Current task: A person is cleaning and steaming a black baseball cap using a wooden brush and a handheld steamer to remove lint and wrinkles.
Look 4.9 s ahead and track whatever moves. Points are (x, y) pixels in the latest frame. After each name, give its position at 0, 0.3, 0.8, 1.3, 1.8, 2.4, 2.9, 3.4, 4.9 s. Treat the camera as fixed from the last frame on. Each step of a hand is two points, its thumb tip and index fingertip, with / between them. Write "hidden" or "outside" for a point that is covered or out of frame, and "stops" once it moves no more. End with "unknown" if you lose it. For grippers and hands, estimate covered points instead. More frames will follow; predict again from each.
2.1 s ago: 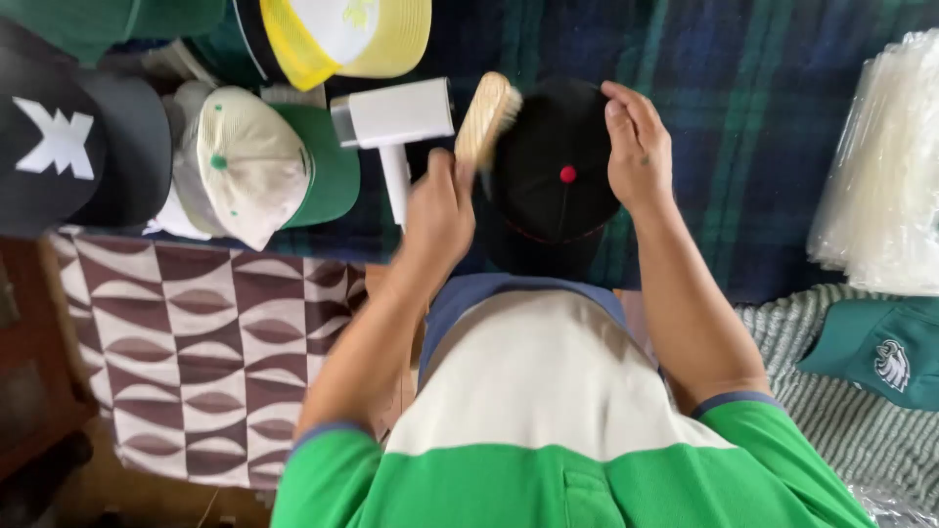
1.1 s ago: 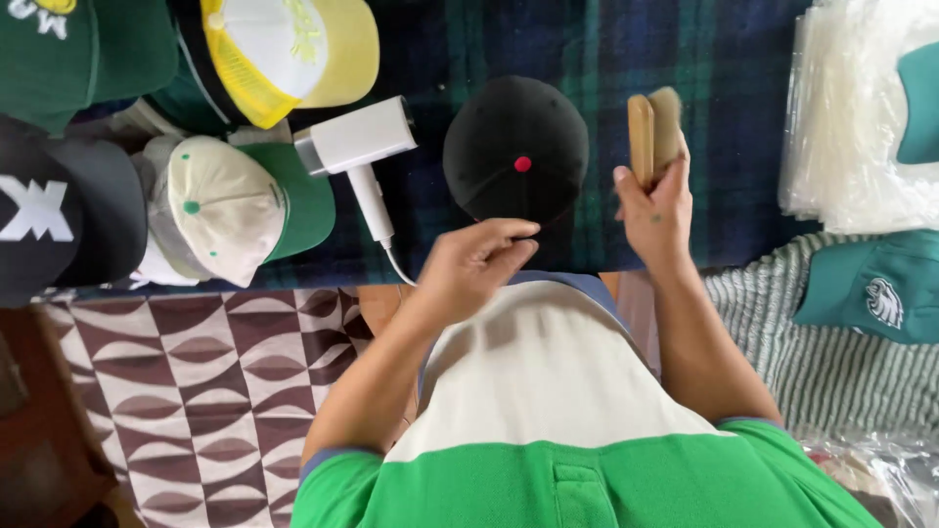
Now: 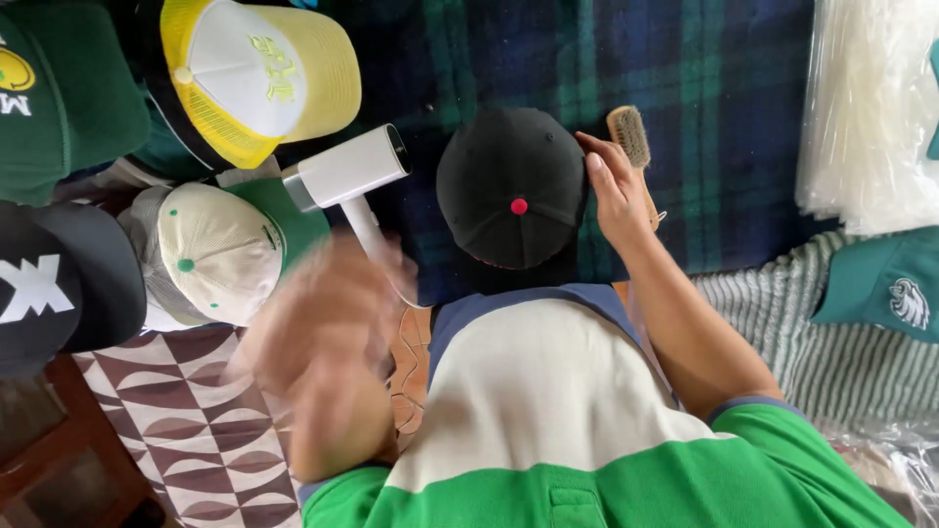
black baseball cap with red button: (512, 197) (512, 201) (506, 93) (497, 50) (506, 97) (488, 195) (497, 204) (531, 220) (536, 195)
left hand: (421, 219)/(413, 177) (437, 223)/(434, 186) (419, 119)/(415, 74) (409, 66)/(419, 58) (404, 112)/(407, 120) (446, 251)/(462, 248) (423, 241)/(390, 207) (464, 197)/(425, 168) (454, 229)/(454, 215)
right hand: (594, 156)/(579, 133) (590, 171)/(572, 131) (608, 40)/(573, 12) outside (635, 9)/outside (588, 188)/(583, 185) (572, 168)/(588, 195) (548, 170)/(578, 191) (635, 179)/(648, 173)

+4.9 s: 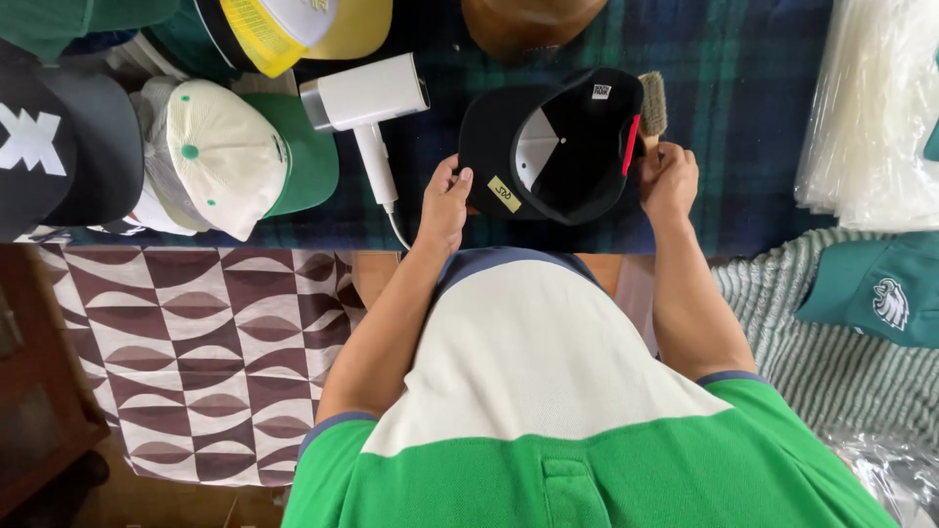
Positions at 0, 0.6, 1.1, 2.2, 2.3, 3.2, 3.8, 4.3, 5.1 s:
wooden brush: (651, 120) (503, 181) (548, 113) (529, 129) (558, 99) (500, 195) (599, 90) (491, 196) (521, 166)
left hand: (466, 171)/(468, 157) (492, 192)/(487, 171) (490, 194)/(491, 179) (507, 200)/(499, 189) (510, 196)/(502, 183) (515, 209)/(507, 189) (517, 214)/(506, 207) (510, 219)/(508, 201) (509, 207)/(501, 194)
right hand: (647, 156)/(660, 151) (532, 201)/(532, 178) (558, 147)/(579, 145) (544, 157)/(569, 161) (562, 139)/(591, 148) (515, 211)/(546, 205) (604, 126)/(625, 138) (517, 210)/(546, 209) (548, 185)/(561, 189)

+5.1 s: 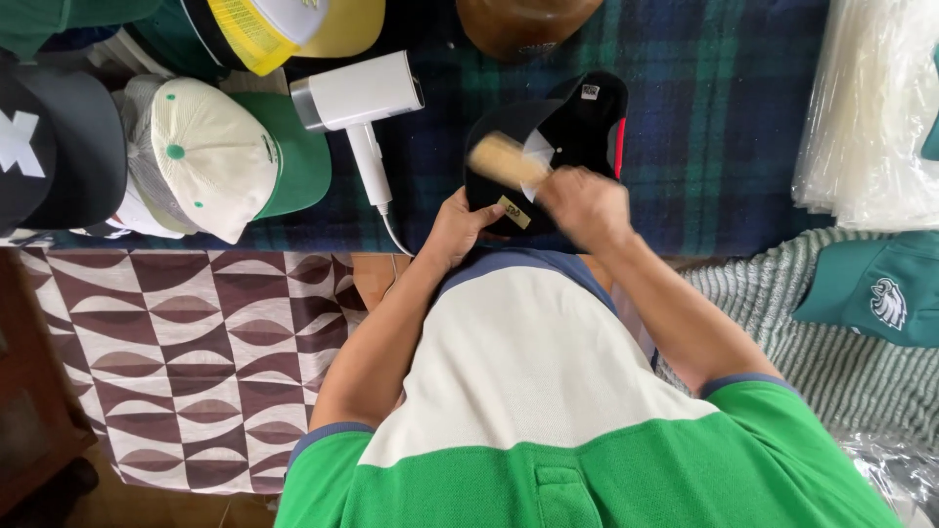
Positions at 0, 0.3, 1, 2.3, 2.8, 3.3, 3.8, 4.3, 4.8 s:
black baseball cap with red button: (552, 144) (563, 141) (548, 128) (541, 149) (551, 131) (544, 152) (551, 133) (535, 163) (522, 131)
wooden brush: (516, 167) (483, 206) (494, 175) (564, 91) (501, 195) (563, 80) (484, 189) (565, 109) (627, 95)
left hand: (504, 209)/(496, 195) (489, 215)/(492, 212) (487, 213)/(480, 199) (506, 207)/(497, 193) (506, 206)/(499, 188) (509, 210)/(500, 197) (508, 208)/(505, 199) (494, 165)/(472, 113) (475, 159)/(462, 175)
right hand: (544, 186)/(557, 190) (508, 225)/(533, 220) (523, 199)/(550, 198) (571, 129)/(595, 133) (530, 208)/(551, 211) (568, 121)/(594, 127) (508, 207)/(534, 205) (576, 145)/(590, 142) (640, 138)/(640, 140)

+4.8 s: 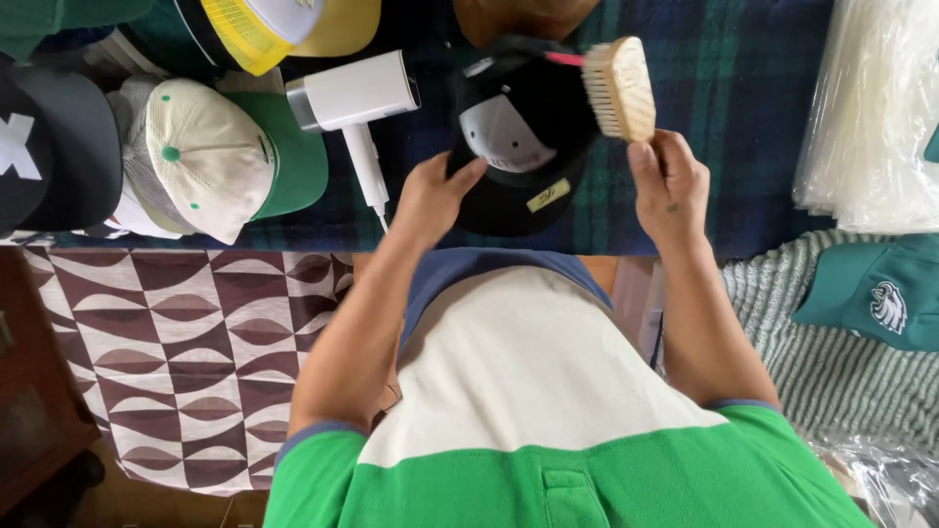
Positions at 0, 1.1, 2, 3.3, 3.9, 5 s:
black baseball cap with red button: (521, 135) (471, 127) (480, 134) (511, 126) (507, 121) (530, 131)
wooden brush: (627, 100) (533, 174) (599, 134) (516, 161) (540, 154) (555, 142)
left hand: (473, 163)/(460, 178) (462, 168)/(469, 175) (465, 177)/(472, 185) (488, 198)/(489, 186) (481, 199)/(482, 184) (497, 211)/(500, 195)
right hand: (639, 143)/(639, 145) (551, 201)/(570, 212) (610, 169)/(625, 175) (537, 199)/(526, 172) (556, 187)/(552, 165) (573, 171)/(583, 182)

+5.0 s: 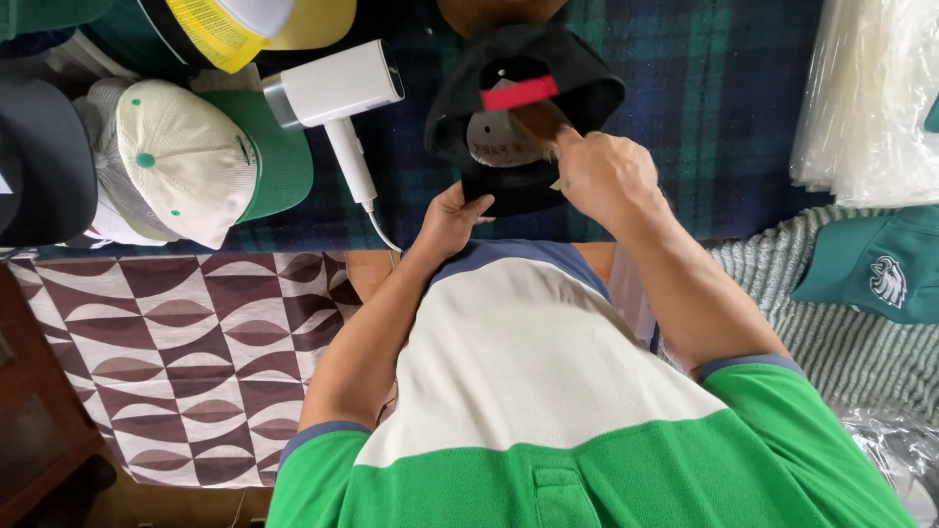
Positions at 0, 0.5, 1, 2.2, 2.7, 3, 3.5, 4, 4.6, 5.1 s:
wooden brush: (546, 125) (513, 145) (518, 158) (536, 132) (499, 161) (500, 157) (564, 139) (519, 145) (559, 89) (520, 147)
left hand: (490, 198)/(492, 181) (484, 196)/(482, 179) (483, 193)/(484, 176) (468, 169)/(444, 160) (480, 177)/(468, 170) (486, 178)/(474, 179) (491, 180)/(482, 184) (488, 177)/(478, 175) (496, 172)/(472, 189) (494, 175)/(476, 167)
right hand: (566, 155)/(576, 166) (541, 158)/(541, 151) (553, 185)/(547, 172) (551, 159)/(551, 145) (521, 181)/(522, 168) (518, 183)/(522, 171) (585, 159)/(595, 157) (539, 165)/(546, 153) (579, 125)/(581, 100) (559, 162)/(563, 164)

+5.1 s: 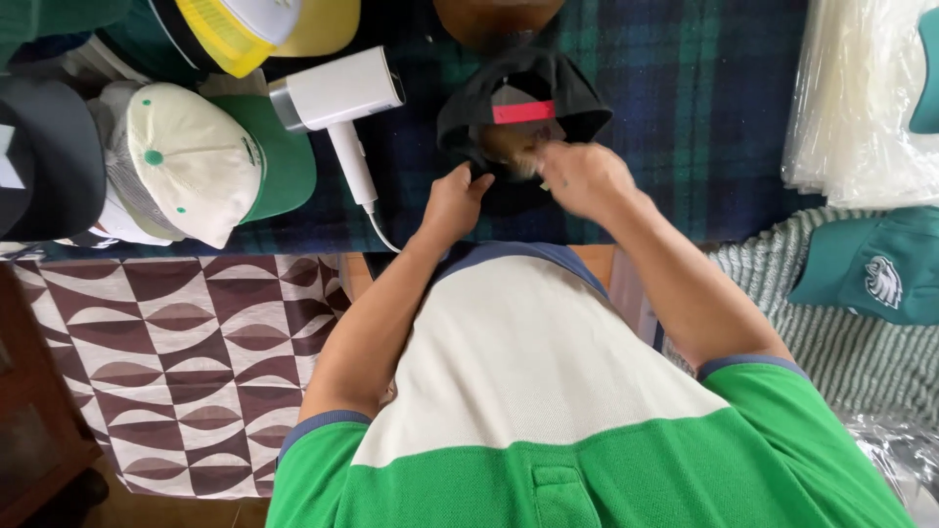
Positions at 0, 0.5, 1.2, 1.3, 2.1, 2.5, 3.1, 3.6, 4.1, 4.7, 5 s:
black baseball cap with red button: (522, 123) (516, 119) (513, 132) (512, 130) (526, 124) (514, 112) (507, 106) (503, 99) (487, 94) (520, 114) (517, 112)
wooden brush: (516, 150) (556, 119) (485, 164) (537, 148) (594, 106) (580, 126) (531, 123) (504, 144) (554, 137) (510, 144) (534, 123)
left hand: (491, 177)/(474, 170) (487, 173)/(479, 166) (490, 184)/(480, 187) (487, 183)/(480, 189) (489, 150)/(474, 159) (461, 111)/(439, 117) (465, 156)/(459, 147) (450, 138)/(445, 123) (440, 138)/(439, 127) (470, 144)/(464, 150) (463, 148)/(459, 145)
right hand: (555, 164)/(558, 166) (568, 139)/(577, 138) (517, 179)/(510, 165) (549, 169)/(553, 156) (604, 130)/(609, 122) (597, 150)/(600, 133) (560, 158)/(555, 143) (531, 181)/(529, 163) (568, 172)/(570, 159) (534, 175)/(530, 161) (550, 162)/(546, 144)

